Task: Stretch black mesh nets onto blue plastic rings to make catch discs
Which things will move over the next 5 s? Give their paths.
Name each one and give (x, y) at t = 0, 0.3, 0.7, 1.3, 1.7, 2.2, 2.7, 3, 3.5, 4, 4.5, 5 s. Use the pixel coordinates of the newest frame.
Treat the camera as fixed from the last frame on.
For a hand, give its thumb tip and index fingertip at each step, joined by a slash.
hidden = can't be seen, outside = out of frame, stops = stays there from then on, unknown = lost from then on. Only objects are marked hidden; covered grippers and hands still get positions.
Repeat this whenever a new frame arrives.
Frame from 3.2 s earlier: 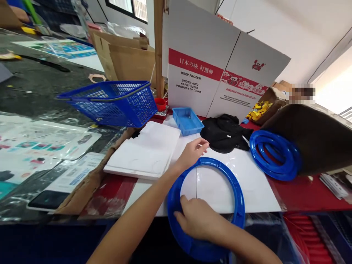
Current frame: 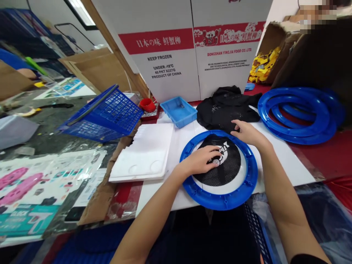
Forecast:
black mesh net with white Throw Ball logo: (217, 161) (215, 168) (216, 169) (214, 168) (213, 168) (213, 168) (212, 168) (212, 169) (213, 170) (212, 164) stops
left hand: (217, 165)/(223, 158) (222, 169)/(218, 155) (220, 167)/(218, 159) (224, 170)/(218, 155) (225, 177)/(222, 155) (222, 179)/(223, 156) (212, 153)/(210, 148) (204, 149)/(202, 149) (214, 150)/(208, 151) (211, 140)/(209, 140) (209, 139)/(211, 140) (207, 140)/(212, 139)
right hand: (230, 134)/(229, 122) (237, 150)/(234, 128) (232, 143)/(233, 128) (234, 147)/(236, 128) (230, 140)/(226, 127) (235, 150)/(231, 132) (222, 142)/(217, 142) (218, 143)/(215, 143) (217, 148)/(216, 150) (219, 138)/(215, 140) stops

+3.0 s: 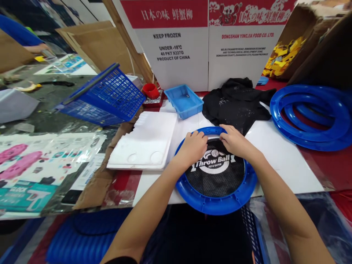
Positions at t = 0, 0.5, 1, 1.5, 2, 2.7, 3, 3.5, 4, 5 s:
black mesh net with white Throw Ball logo: (215, 166) (215, 166) (215, 160) (216, 162) (216, 161) (216, 160) (216, 161) (217, 161) (213, 161) (209, 172)
left hand: (207, 144)/(206, 144) (218, 145)/(212, 146) (216, 135)/(214, 135) (214, 134)/(216, 135) (211, 134)/(217, 134) (210, 135)/(217, 133) (209, 137)/(216, 133) (218, 164)/(219, 160) (210, 179)/(215, 176) (207, 209)/(212, 209)
right hand: (223, 139)/(219, 139) (222, 144)/(220, 146) (224, 134)/(220, 135) (223, 134)/(218, 134) (224, 133)/(218, 133) (224, 132)/(217, 132) (226, 133)/(217, 132) (225, 133)/(218, 132) (219, 160)/(214, 151) (223, 204)/(213, 211)

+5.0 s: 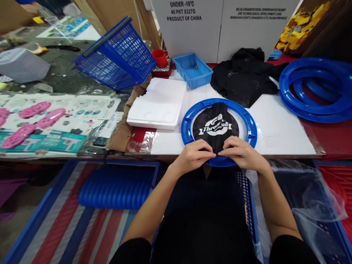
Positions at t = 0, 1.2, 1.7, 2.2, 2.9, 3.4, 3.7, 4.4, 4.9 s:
blue plastic ring: (219, 132) (223, 147) (219, 151) (219, 150) (220, 152) stops
black mesh net with white Throw Ball logo: (216, 128) (218, 141) stops
left hand: (213, 156)/(217, 158) (206, 146)/(209, 131) (214, 123)/(211, 122) (211, 114)/(210, 116) (212, 121)/(212, 119) (209, 114)/(208, 116) (208, 116)/(208, 117) (208, 117)/(213, 117) (208, 116)/(212, 117)
right hand: (227, 153)/(217, 157) (226, 156)/(213, 161) (217, 121)/(216, 122) (215, 115)/(213, 117) (217, 118)/(213, 120) (219, 114)/(214, 117) (217, 114)/(213, 117) (221, 113)/(212, 116) (218, 112)/(213, 116)

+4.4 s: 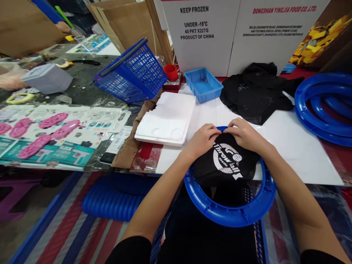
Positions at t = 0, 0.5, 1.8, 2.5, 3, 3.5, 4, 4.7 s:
blue plastic ring: (229, 176) (228, 175) (228, 162) (222, 159) (223, 167) stops
right hand: (232, 131)/(222, 133) (229, 129)/(223, 133) (246, 143)/(245, 145) (243, 130)/(242, 133) (242, 129)/(242, 132) (242, 130)/(243, 132) (243, 129)/(244, 134) (243, 131)/(245, 135)

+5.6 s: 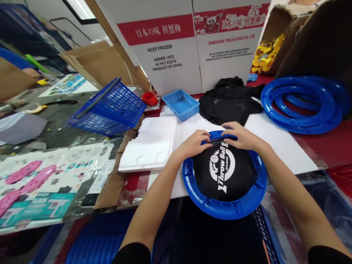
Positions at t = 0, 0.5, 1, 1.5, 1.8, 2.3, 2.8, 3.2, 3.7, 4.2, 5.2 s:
left hand: (212, 145)/(210, 145) (204, 144)/(203, 145) (201, 141)/(200, 143) (199, 143)/(201, 144) (200, 142)/(203, 142) (208, 139)/(209, 140) (206, 138)/(206, 134) (203, 138)/(204, 141) (202, 139)/(205, 139) stops
right hand: (226, 140)/(222, 137) (224, 135)/(226, 138) (225, 134)/(227, 136) (224, 134)/(226, 136) (224, 134)/(225, 136) (219, 137)/(221, 138) (218, 134)/(221, 136) (216, 135)/(218, 136) (216, 135)/(218, 136) (218, 135)/(217, 137) (209, 135)/(208, 137)

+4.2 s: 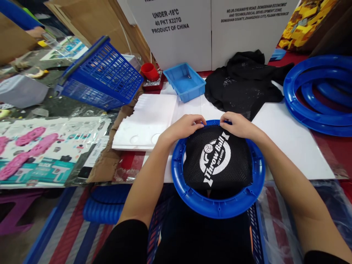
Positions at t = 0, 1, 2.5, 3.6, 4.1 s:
left hand: (202, 126)/(206, 127) (203, 124)/(207, 126) (210, 128)/(211, 127) (215, 126)/(218, 125) (214, 125)/(217, 124)
right hand: (221, 124)/(220, 126) (211, 123)/(210, 125) (232, 121)/(227, 123) (218, 124)/(218, 126) (217, 123)/(219, 126)

